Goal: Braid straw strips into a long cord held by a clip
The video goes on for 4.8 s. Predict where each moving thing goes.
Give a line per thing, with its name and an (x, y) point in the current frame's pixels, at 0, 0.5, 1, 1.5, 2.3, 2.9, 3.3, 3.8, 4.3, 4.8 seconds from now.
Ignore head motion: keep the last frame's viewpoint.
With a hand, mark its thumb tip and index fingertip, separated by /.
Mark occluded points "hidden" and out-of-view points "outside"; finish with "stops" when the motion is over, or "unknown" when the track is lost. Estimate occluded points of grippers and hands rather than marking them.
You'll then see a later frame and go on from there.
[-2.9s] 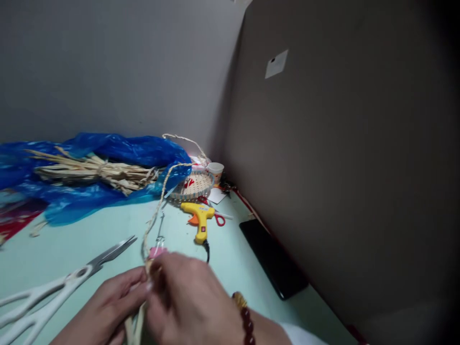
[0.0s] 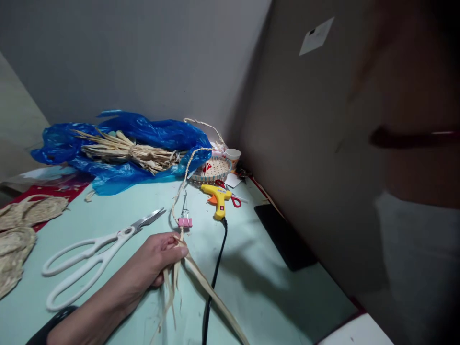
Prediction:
loose straw strip: (273, 185) (240, 179) stops
left hand: (194, 246)/(181, 255) (195, 248)/(184, 252) (201, 253)/(189, 255) (198, 253)/(189, 257) (201, 248)/(187, 256) (191, 236)/(193, 246) (191, 238)/(190, 233) (195, 248)/(188, 248) (193, 246)/(186, 244) (195, 245)/(186, 249)

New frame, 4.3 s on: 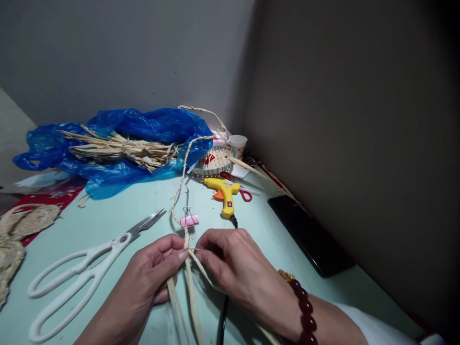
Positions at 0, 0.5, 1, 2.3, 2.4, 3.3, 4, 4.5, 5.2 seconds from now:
left hand: (197, 256)/(188, 253) (198, 255)/(188, 258) (198, 253)/(186, 262) (201, 249)/(191, 258) (201, 250)/(192, 257) (197, 258)/(197, 244) (200, 259)/(193, 272) (203, 258)/(190, 278) (194, 266)/(191, 278)
right hand: (200, 251)/(195, 263) (202, 256)/(213, 279) (198, 256)/(203, 276) (200, 259)/(202, 271) (200, 260)/(202, 270) (196, 258)/(200, 271) (199, 267)/(201, 277) (197, 268)/(199, 281) (205, 277)/(201, 277)

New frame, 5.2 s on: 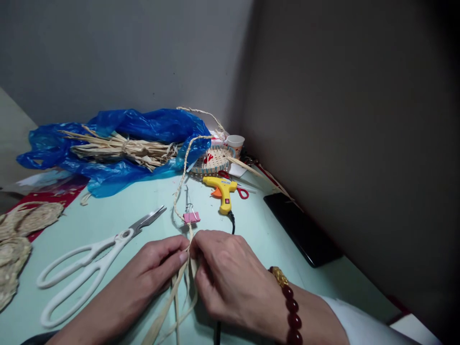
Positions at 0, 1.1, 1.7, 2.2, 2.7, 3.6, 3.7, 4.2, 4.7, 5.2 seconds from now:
braided straw cord: (190, 231) (188, 232) (186, 230) (186, 231) (184, 231) (186, 237) (187, 235) (185, 238) stops
left hand: (193, 257)/(190, 268) (196, 254)/(193, 260) (191, 251)/(188, 271) (195, 263)/(193, 287) (190, 264)/(190, 288) (193, 250)/(190, 266) (193, 248)/(191, 264) (193, 249)/(178, 272) (190, 248)/(186, 260) (191, 257)/(189, 272)
right hand: (203, 266)/(200, 266) (190, 246)/(191, 250) (188, 244)/(190, 250) (192, 245)/(193, 255) (185, 249)/(191, 255) (196, 254)/(196, 264) (196, 256)/(198, 267) (192, 277)/(191, 287) (183, 277)/(188, 280) (183, 252)/(189, 263)

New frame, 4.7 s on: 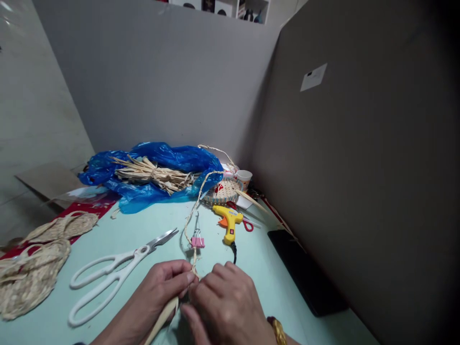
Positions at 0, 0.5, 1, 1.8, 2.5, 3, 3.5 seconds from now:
left hand: (200, 269)/(195, 281) (200, 279)/(196, 293) (193, 276)/(194, 303) (205, 298)/(202, 330) (203, 273)/(197, 285) (203, 279)/(191, 296) (206, 276)/(189, 295)
right hand: (195, 291)/(196, 298) (193, 272)/(196, 285) (189, 270)/(201, 282) (191, 271)/(197, 283) (198, 279)/(197, 278) (206, 284)/(200, 280) (198, 301)/(196, 316)

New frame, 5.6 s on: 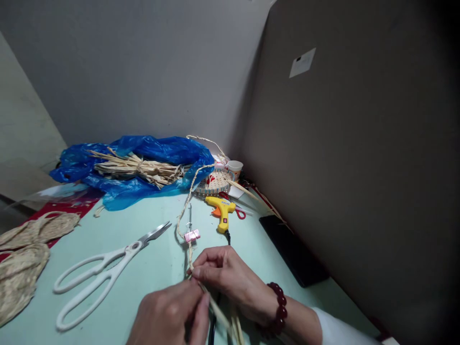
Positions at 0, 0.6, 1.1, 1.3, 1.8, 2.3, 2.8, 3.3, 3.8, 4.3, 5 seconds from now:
left hand: (203, 292)/(201, 320) (204, 270)/(194, 292) (203, 270)/(187, 287) (201, 272)/(185, 289) (202, 271)/(189, 285) (198, 277)/(196, 297) (203, 296)/(193, 329) (186, 270)/(183, 299) (203, 272)/(193, 287) unknown
right hand: (190, 274)/(195, 279) (197, 271)/(196, 269) (205, 276)/(203, 288) (202, 288)/(201, 295) (187, 294)/(191, 296) (196, 276)/(199, 286) (202, 279)/(200, 295) (196, 277)/(192, 286) (201, 277)/(191, 289) (197, 288)/(198, 299) (195, 283)/(204, 297)

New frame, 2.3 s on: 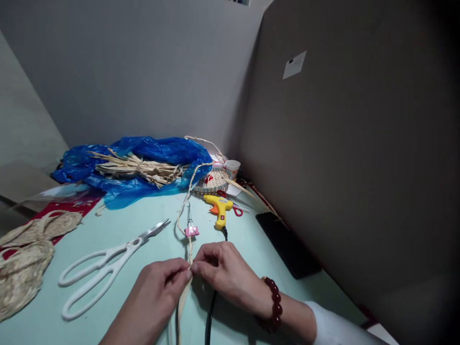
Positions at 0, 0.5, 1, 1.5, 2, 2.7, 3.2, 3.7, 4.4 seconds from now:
braided straw cord: (190, 246) (190, 246) (190, 244) (189, 244) (190, 248) (189, 245) (184, 247) (181, 250) (180, 237)
pink binder clip: (191, 231) (191, 231) (191, 231) (191, 231) (191, 231) (191, 231) (184, 232) (180, 233) (186, 223)
left hand: (195, 269)/(194, 288) (200, 287)/(191, 317) (184, 263)/(181, 289) (200, 264)/(191, 279) unknown
right hand: (194, 268)/(197, 277) (200, 271)/(197, 285) (193, 269)/(190, 277) (198, 269)/(189, 280) (195, 279)/(195, 289) (192, 273)/(200, 286) (181, 223)/(191, 235) (175, 220)/(184, 232) (181, 209)/(183, 216)

